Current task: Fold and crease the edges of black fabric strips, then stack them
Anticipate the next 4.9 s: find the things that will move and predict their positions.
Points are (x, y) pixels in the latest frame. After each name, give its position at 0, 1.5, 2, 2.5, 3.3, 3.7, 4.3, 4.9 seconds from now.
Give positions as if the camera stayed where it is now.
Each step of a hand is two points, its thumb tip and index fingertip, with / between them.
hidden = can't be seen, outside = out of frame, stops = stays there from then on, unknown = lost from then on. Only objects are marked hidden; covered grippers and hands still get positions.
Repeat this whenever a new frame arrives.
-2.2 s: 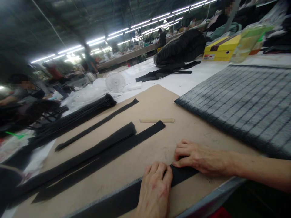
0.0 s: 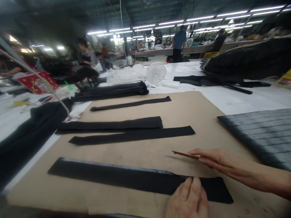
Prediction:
flat wooden creasing tool: (187, 155) (165, 173) hidden hidden (124, 166) (117, 165) (104, 163) (94, 162)
black fabric strip with gray edge: (136, 179) (129, 177) (121, 176) (129, 180) (122, 178) (117, 177) (106, 175) (98, 173)
left hand: (196, 190)/(195, 178) (166, 205)/(156, 181) (147, 199)/(141, 178) (116, 183)/(126, 175) (110, 183)/(112, 170) (103, 179)/(101, 167) (92, 177)/(87, 165) (80, 175)/(77, 164)
right hand: (204, 162)/(189, 157) (173, 171)/(162, 170) unknown

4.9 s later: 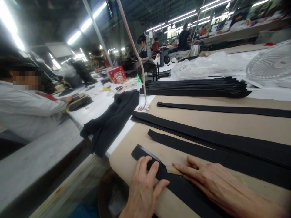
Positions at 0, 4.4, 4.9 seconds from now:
black fabric strip with gray edge: (189, 194) (227, 115) (227, 115)

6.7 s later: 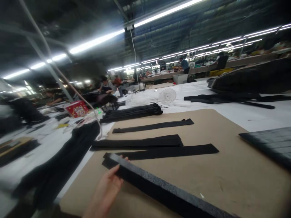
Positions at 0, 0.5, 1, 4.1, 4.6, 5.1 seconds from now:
flat wooden creasing tool: hidden hidden (143, 148) hidden outside (213, 204)
black fabric strip with gray edge: (166, 191) (146, 183) (189, 195) stops
black fabric strip with pointed end: (164, 152) (164, 152) (149, 156) (147, 147) stops
plain black fabric strip: hidden hidden hidden outside outside (184, 194)
left hand: (121, 166)/(122, 158) (117, 157)/(115, 149) (110, 144)/(110, 148) (115, 179)/(118, 180) outside/(166, 217) (158, 188)/(153, 190)

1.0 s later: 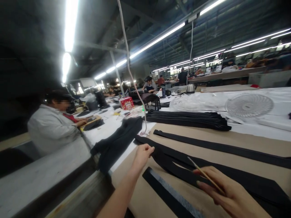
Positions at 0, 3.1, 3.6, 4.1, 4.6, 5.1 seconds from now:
flat wooden creasing tool: (206, 176) hidden hidden hidden outside outside
black fabric strip with pointed end: (189, 176) (217, 181) stops
left hand: (155, 147)/(154, 150) (159, 190)/(161, 193) outside outside outside outside

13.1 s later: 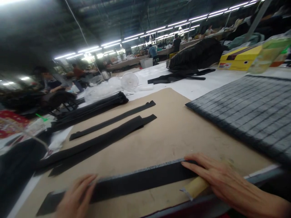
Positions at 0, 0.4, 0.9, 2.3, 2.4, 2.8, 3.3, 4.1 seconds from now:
flat wooden creasing tool: (197, 187) (176, 159) (176, 157) (199, 169) (200, 169) (203, 174) (179, 154) (168, 162)
left hand: (107, 181)/(111, 172) (167, 167)/(170, 163) (169, 163)/(173, 166) (178, 171)/(186, 161) (179, 171)/(187, 161) (181, 173)/(186, 162) (175, 185)/(175, 171) (179, 199)/(165, 174)
right hand: (208, 173)/(181, 165) (185, 162)/(183, 161) (184, 164)/(183, 162) (206, 160)/(192, 165) (205, 160)/(192, 166) (204, 157)/(189, 163) (187, 156)/(176, 157) (172, 163)/(164, 167)

